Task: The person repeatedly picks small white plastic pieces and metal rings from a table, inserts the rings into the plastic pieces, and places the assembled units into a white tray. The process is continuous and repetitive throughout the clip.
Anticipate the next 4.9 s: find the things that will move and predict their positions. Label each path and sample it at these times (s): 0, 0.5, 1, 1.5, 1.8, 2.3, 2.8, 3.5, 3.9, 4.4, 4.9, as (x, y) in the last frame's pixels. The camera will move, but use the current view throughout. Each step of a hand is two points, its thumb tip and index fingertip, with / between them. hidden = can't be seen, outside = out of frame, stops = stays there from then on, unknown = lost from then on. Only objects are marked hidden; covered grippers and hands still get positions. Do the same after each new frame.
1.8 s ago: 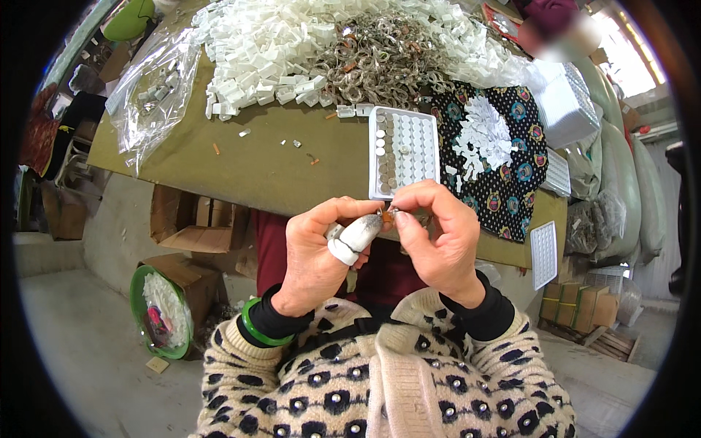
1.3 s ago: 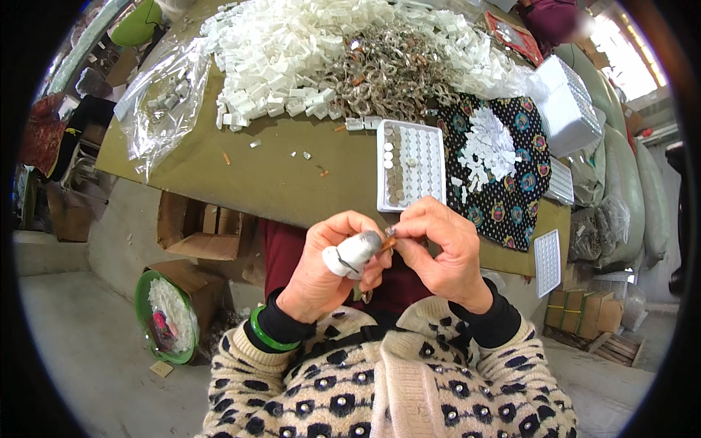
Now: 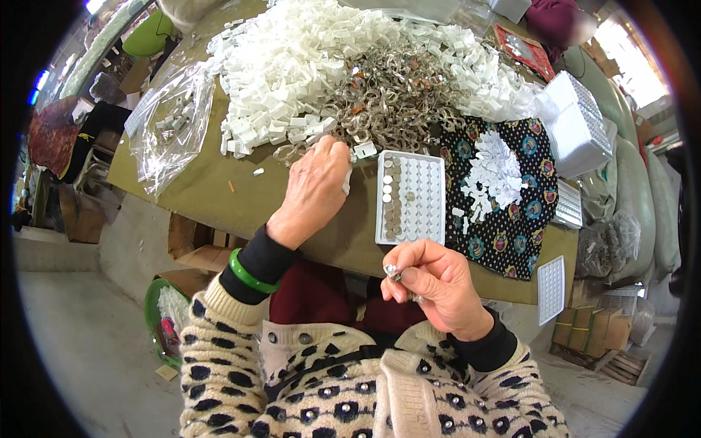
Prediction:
coiled wire light string with metal contact: (399, 277) (387, 246) (380, 250) (394, 256) (388, 263) (396, 274) (396, 275) (375, 271) (377, 274) (393, 280) (367, 292)
white hinged plastic case: hidden (373, 242) (376, 254) (369, 244) (370, 249) (361, 248) (353, 249) (349, 249) (352, 246) (351, 249) (345, 245)
left hand: (340, 167)/(347, 158) (366, 252)/(384, 228) (354, 262)/(375, 239) (349, 258)/(362, 234) (368, 274)/(363, 253) (367, 272)/(359, 253) (354, 262)/(351, 240) (356, 258)/(342, 233) (356, 261)/(346, 233) (350, 260)/(348, 235) (345, 256)/(348, 231)
right hand: (405, 270)/(399, 270) (398, 246)/(395, 240) (388, 250)/(390, 246) (405, 257)/(403, 250) (398, 264)/(395, 262) (389, 272)/(385, 266) (385, 265)/(387, 262) (376, 269)/(377, 271) (380, 271)/(382, 271) (380, 267)/(381, 269) (375, 269)/(370, 263)

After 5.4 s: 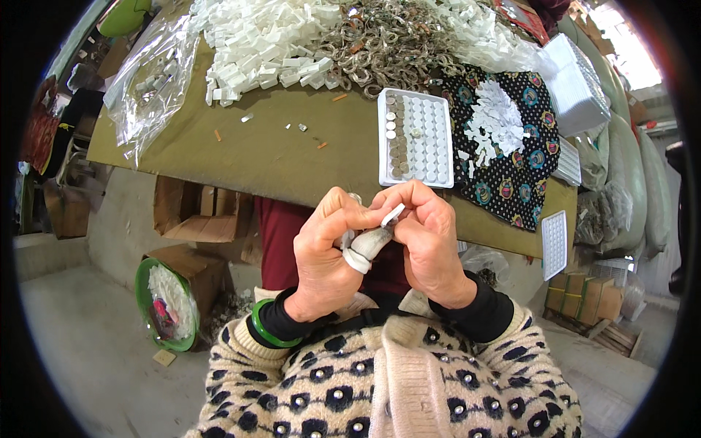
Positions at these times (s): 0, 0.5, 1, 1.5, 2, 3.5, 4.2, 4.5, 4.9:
coiled wire light string with metal contact: (375, 246) (375, 254) (382, 236) (361, 228) (372, 234) (380, 230) (377, 251) (378, 259) (384, 250)
white hinged plastic case: (391, 216) (370, 200) (367, 194) (366, 170) (372, 170) (380, 166) (388, 184) (395, 193) (395, 197)
left hand: (382, 227)/(379, 212) (365, 214)/(370, 199) (370, 207)/(367, 194) (352, 185)/(361, 162) (371, 195)/(369, 168) (358, 182)/(371, 160) (372, 198)/(379, 178) (381, 210)/(388, 191) (374, 204)/(382, 188)
right hand: (388, 223)/(379, 205) (419, 139)/(422, 132) (417, 112)/(406, 101) (419, 127)/(415, 117) (386, 197)/(380, 171) (402, 171)/(403, 158) (396, 198)/(400, 184) (398, 199)/(395, 166) (408, 184)/(399, 164)

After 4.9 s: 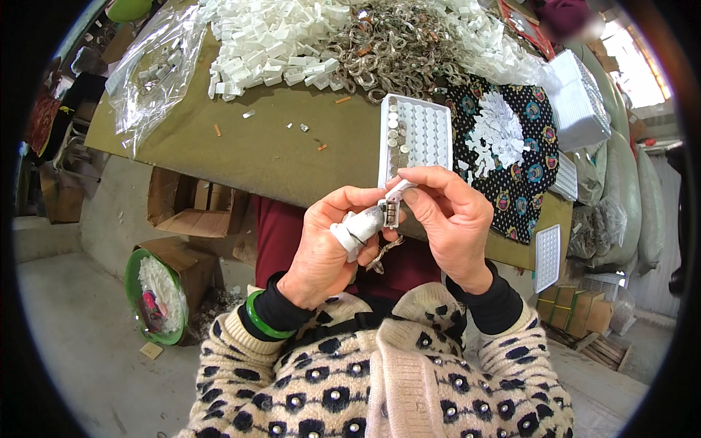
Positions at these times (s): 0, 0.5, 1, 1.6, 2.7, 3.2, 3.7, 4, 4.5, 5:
coiled wire light string with metal contact: (380, 256) (387, 257) (366, 265) (377, 270) (378, 283) (378, 280) hidden hidden hidden hidden
white hinged plastic case: (394, 204) (391, 212) (390, 228) (388, 218) (394, 228) (395, 226) (395, 243) (289, 146) hidden hidden
small white plastic tab: hidden hidden hidden (468, 174) (403, 220) (404, 224) hidden hidden hidden hidden
left hand: (372, 210)/(382, 194) (372, 213)/(378, 200) (379, 218)/(378, 218) (373, 217)/(381, 200) (378, 218)/(391, 206) (380, 218)/(390, 208) (393, 233)/(397, 229) (298, 140)/(290, 124) (159, 62)/(168, 43) (348, 170)/(341, 176)
right hand: (408, 191)/(400, 171) (401, 210)/(396, 196) (379, 232)/(387, 205) (472, 182)/(477, 172) (408, 223)/(409, 214) (413, 224)/(416, 218) (416, 240)/(415, 234) (431, 232)/(435, 229) (457, 196)/(459, 194) (474, 63)/(473, 58)

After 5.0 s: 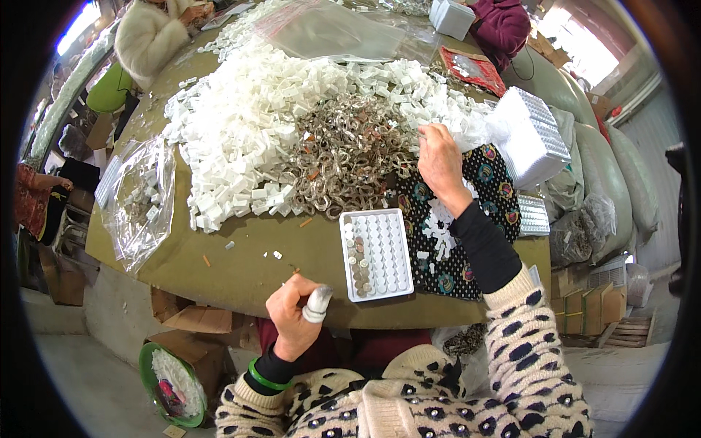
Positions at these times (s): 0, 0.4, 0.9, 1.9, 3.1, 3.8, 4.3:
coiled wire light string with metal contact: hidden hidden (404, 177) (358, 300) (361, 309) (364, 314) (357, 320)
left hand: (321, 285)/(316, 292) (311, 287)/(309, 298) (317, 276)/(318, 261) (339, 307)/(343, 289) (350, 317)/(352, 308) (335, 311)/(347, 315) (330, 313)/(347, 316)
right hand: (421, 141)/(420, 136) (428, 121)/(429, 122) (417, 164)/(414, 171) (361, 302)/(359, 291) (367, 308)/(363, 307) (366, 317)/(358, 298) (367, 323)/(367, 316)

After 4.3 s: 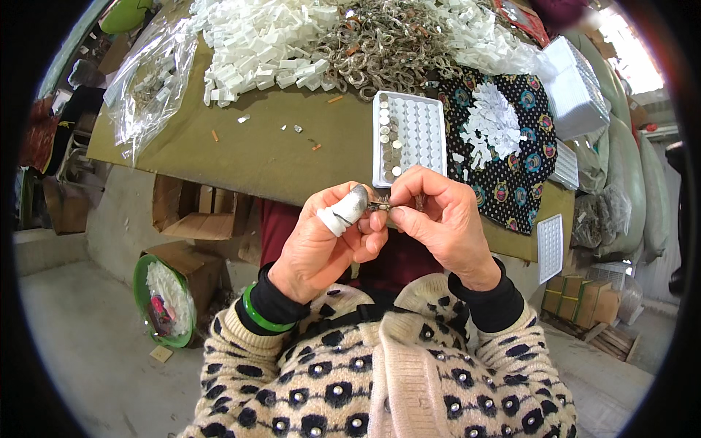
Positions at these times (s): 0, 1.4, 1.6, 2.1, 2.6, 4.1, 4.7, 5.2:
coiled wire light string with metal contact: (383, 205) (379, 208) (380, 210) (384, 217) (392, 220) (384, 242) (390, 239) (373, 248)
left hand: (352, 190)/(371, 199) (351, 195)/(364, 206) (351, 195)/(365, 207) (358, 199)/(369, 216) (363, 204)/(374, 221) (363, 235)/(367, 245) (231, 117)/(234, 97) (249, 114)/(258, 99)
right hand: (393, 212)/(395, 204) (390, 209)/(390, 205) (391, 212)/(390, 209) (392, 221)/(389, 209) (404, 222)/(395, 208) (388, 250)/(390, 246) (388, 242)/(396, 240) (378, 252)/(382, 244)

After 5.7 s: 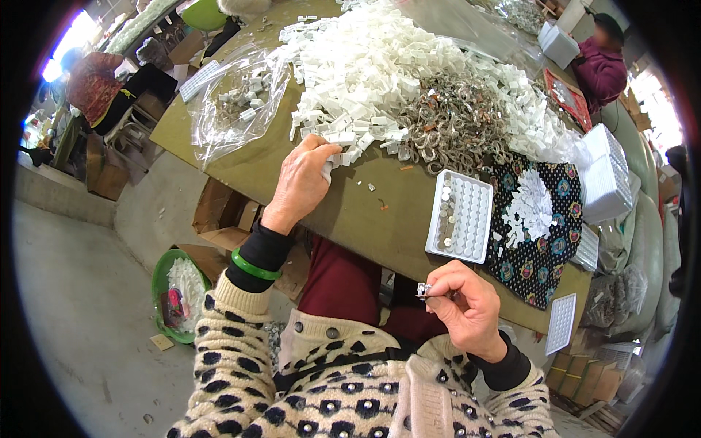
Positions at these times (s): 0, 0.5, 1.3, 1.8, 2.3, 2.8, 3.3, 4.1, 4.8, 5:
coiled wire light string with metal contact: (424, 291) (428, 278) (452, 255) (443, 261) (437, 260) (436, 253) (429, 256) (444, 269) (434, 285) (418, 283)
white hinged plastic case: hidden hidden (436, 238) (435, 244) (430, 238) (424, 240) (413, 238) (416, 241) (406, 238) (405, 237)
left hand: (324, 160)/(336, 148) (312, 151)/(323, 137) (421, 256)/(429, 233) (428, 272)/(430, 247) (424, 264)/(424, 242) (425, 255)/(420, 237) (409, 248)/(412, 238) (417, 257)/(404, 234) (401, 245)/(408, 226) (405, 251)/(409, 229)
right hand: (426, 297)/(433, 293) (432, 287)/(436, 280) (456, 263)/(460, 256) (451, 265)/(449, 263) (439, 267)/(442, 258) (446, 261)/(443, 257) (437, 259)/(439, 256) (435, 265)/(439, 265) (425, 264)/(419, 267) (431, 265)/(422, 258)

